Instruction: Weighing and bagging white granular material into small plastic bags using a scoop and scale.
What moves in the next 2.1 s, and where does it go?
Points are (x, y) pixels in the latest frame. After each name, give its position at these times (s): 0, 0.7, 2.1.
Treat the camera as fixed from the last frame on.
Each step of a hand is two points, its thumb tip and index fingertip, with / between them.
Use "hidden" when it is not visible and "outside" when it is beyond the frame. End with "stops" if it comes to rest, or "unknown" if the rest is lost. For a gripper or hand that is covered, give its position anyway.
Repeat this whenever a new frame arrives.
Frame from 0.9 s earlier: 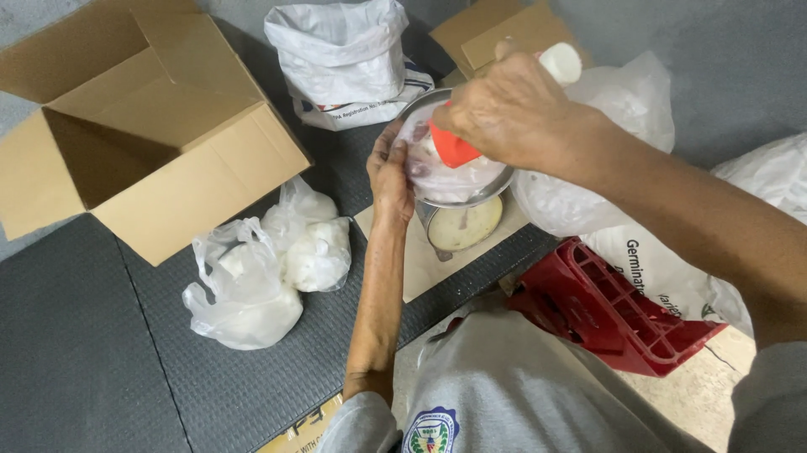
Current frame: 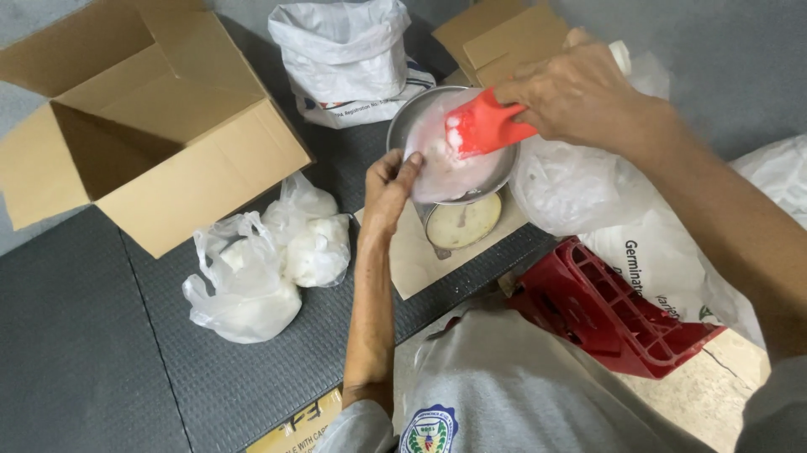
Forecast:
small translucent plastic bag: (444, 157) (465, 148) (458, 139)
left hand: (420, 162)/(418, 168) (442, 162)/(449, 137) (433, 169)/(454, 144)

